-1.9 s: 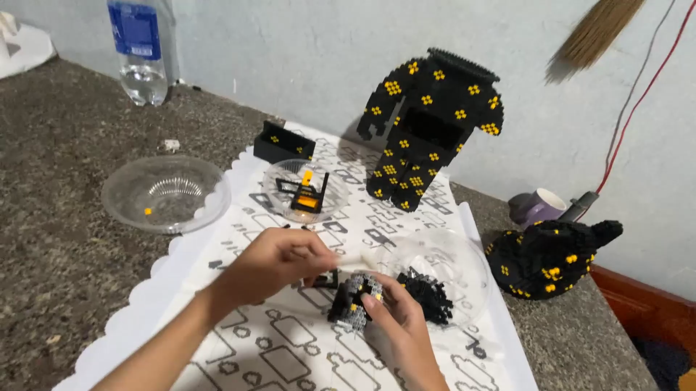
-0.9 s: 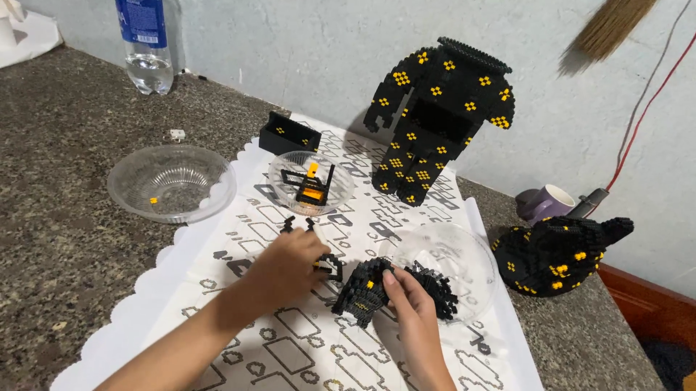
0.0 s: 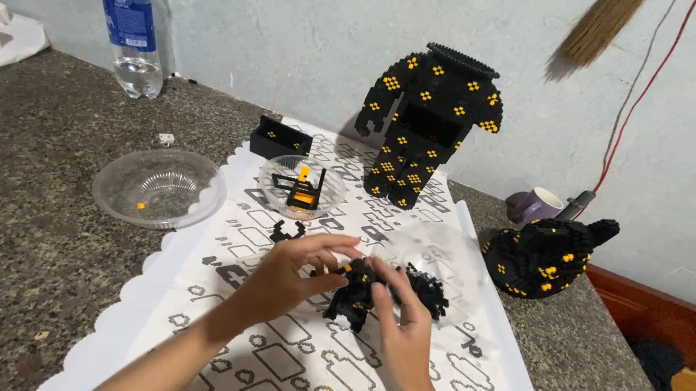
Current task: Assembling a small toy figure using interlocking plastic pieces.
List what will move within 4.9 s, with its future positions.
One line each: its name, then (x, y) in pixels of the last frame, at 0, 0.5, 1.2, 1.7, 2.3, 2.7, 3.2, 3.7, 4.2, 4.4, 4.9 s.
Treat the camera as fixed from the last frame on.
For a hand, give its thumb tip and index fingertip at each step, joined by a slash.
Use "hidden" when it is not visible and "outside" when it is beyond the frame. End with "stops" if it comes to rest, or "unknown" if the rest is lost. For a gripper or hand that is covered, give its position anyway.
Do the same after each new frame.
thin black brick frame piece: (350, 269) (358, 277) (357, 282) (358, 281) (357, 279) (361, 283) (360, 284) (359, 282) (359, 282) (359, 285) (355, 293)
tiny yellow brick: (347, 267) (356, 277) (359, 282) (362, 282) (361, 281) (362, 283) (365, 284) (363, 282) (363, 282) (363, 286) (363, 294)
left hand: (347, 285)/(358, 243) (355, 285)/(363, 258) (362, 286)/(366, 263) (360, 288)/(362, 264) (361, 287)/(362, 273) (356, 283)/(363, 285) (355, 284)/(366, 275) (353, 281)/(363, 273) (351, 279)/(363, 275) (350, 282)/(364, 281) (350, 288)/(363, 291)
right hand: (377, 286)/(374, 261) (372, 289)/(369, 273) (371, 294)/(371, 280) (373, 292)/(372, 279) (370, 290)/(370, 275) (369, 293)/(372, 270) (368, 292)/(380, 261) (366, 292)/(383, 259) (366, 291)/(384, 256) (365, 290)/(379, 255) (359, 296)/(370, 261)

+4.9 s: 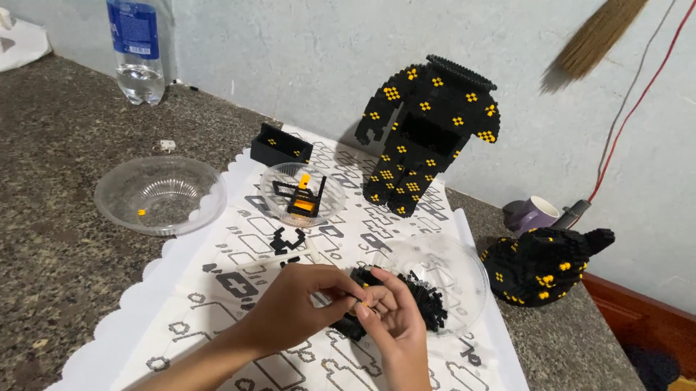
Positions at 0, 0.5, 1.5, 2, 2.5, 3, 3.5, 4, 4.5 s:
thin black brick frame piece: (357, 303) (343, 303) (370, 285) (374, 299) (374, 283) stops
tiny yellow brick: (364, 304) (353, 307) hidden hidden (404, 326) hidden hidden hidden hidden
left hand: (352, 299)/(365, 301) (346, 292)/(360, 290) (364, 305)/(371, 288) (364, 315)/(371, 292) (359, 298)/(363, 265) (358, 295)/(363, 269) (353, 288)/(362, 268) stops
right hand: (360, 306)/(371, 270) (351, 310)/(367, 269) (385, 293)/(400, 267) (395, 291)/(404, 267) (413, 281)/(388, 286) (376, 296)/(373, 300) (369, 301)/(378, 314) (366, 301)/(382, 316) (368, 301)/(385, 317)

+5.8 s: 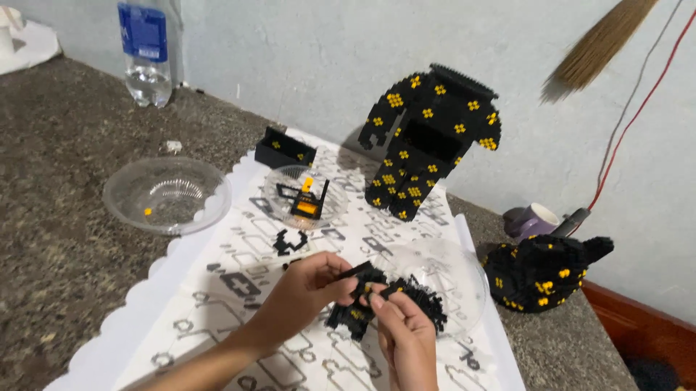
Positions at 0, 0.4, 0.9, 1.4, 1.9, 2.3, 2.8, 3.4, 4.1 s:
thin black brick frame piece: (371, 279) (363, 274) (371, 284) (391, 299) (375, 298) (375, 295) (379, 296) (379, 297) (391, 291)
left hand: (354, 282)/(351, 278) (354, 280)/(348, 281) (360, 291)/(352, 289) (305, 265)/(310, 258) (357, 288)/(360, 281) (360, 294)/(363, 297) (361, 289)/(364, 297) (359, 292)/(362, 295) (338, 264)/(345, 274)
right hand: (376, 296)/(383, 302) (367, 305)/(358, 297) (366, 306)/(360, 305) (380, 297)/(393, 318) (378, 293)/(357, 295) (381, 292)/(366, 290) (366, 301)/(375, 319) (365, 302)/(370, 297) (382, 293)/(387, 306)

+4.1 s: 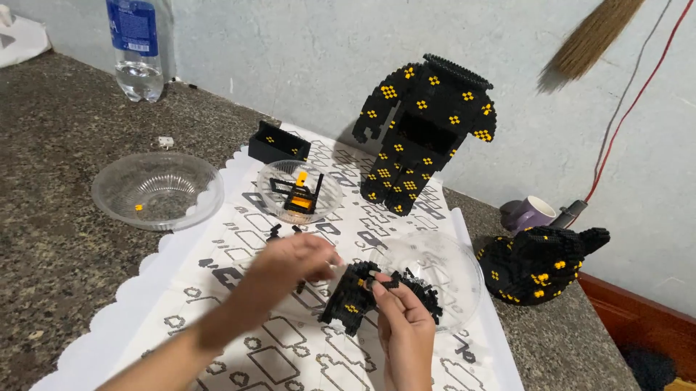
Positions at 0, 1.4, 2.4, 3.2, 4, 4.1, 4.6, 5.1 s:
chunky black brick assembly with yellow dots: (349, 298) (349, 298) (349, 298) (347, 295) (339, 304) stops
thin black brick frame piece: (384, 282) (286, 282) stops
tiny yellow brick: hidden (383, 314) hidden (332, 264) (340, 286) stops
left hand: (332, 257)/(339, 266) (292, 249)/(281, 247) (319, 248)/(324, 254) (338, 273)/(335, 264) (345, 293)/(344, 283) (345, 294)/(344, 284) (341, 290)/(343, 284) (339, 285)/(344, 279)
right hand: (377, 285)/(382, 298) (394, 296)/(367, 266) (362, 290)/(384, 257) (338, 311)/(370, 257) (333, 325)/(345, 274) stops

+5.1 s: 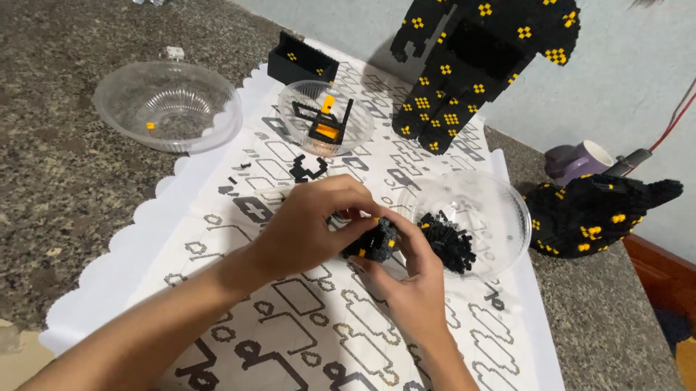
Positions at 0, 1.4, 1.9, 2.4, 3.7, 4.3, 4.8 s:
small white plastic hammer: hidden hidden hidden hidden hidden (330, 165) (359, 210)
left hand: (375, 219)/(380, 213) (370, 224)/(377, 219) (372, 225)/(370, 219) (373, 224)/(370, 221) (321, 165)/(324, 167) (302, 166)/(309, 176) (326, 194)/(320, 220)

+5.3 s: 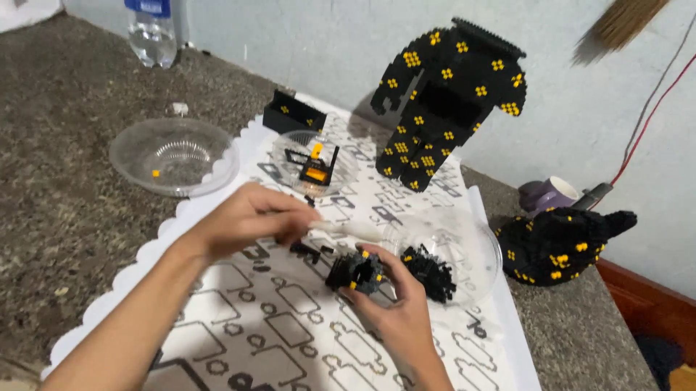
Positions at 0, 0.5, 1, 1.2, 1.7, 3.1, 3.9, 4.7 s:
small white plastic hammer: (346, 228) (345, 254) (343, 253) (336, 245) (338, 218) (347, 245) (307, 202) hidden
chunky black brick assembly with yellow dots: (356, 272) (356, 275) (356, 271) (355, 273) (356, 271) (356, 269) (402, 257) (401, 264)
left hand: (307, 223)/(322, 231) (315, 239)/(322, 253) (318, 237)/(324, 249) (311, 232)/(314, 241) (311, 212)/(320, 222) (326, 232)/(311, 255) (300, 201)/(301, 199) (367, 304)/(381, 253)
right hand: (343, 290)/(357, 249) (344, 291)/(358, 250) (347, 288)/(358, 244) (342, 291)/(359, 245) (348, 290)/(360, 243) (349, 284)/(370, 236) (389, 292)/(461, 277) (378, 299)/(457, 313)

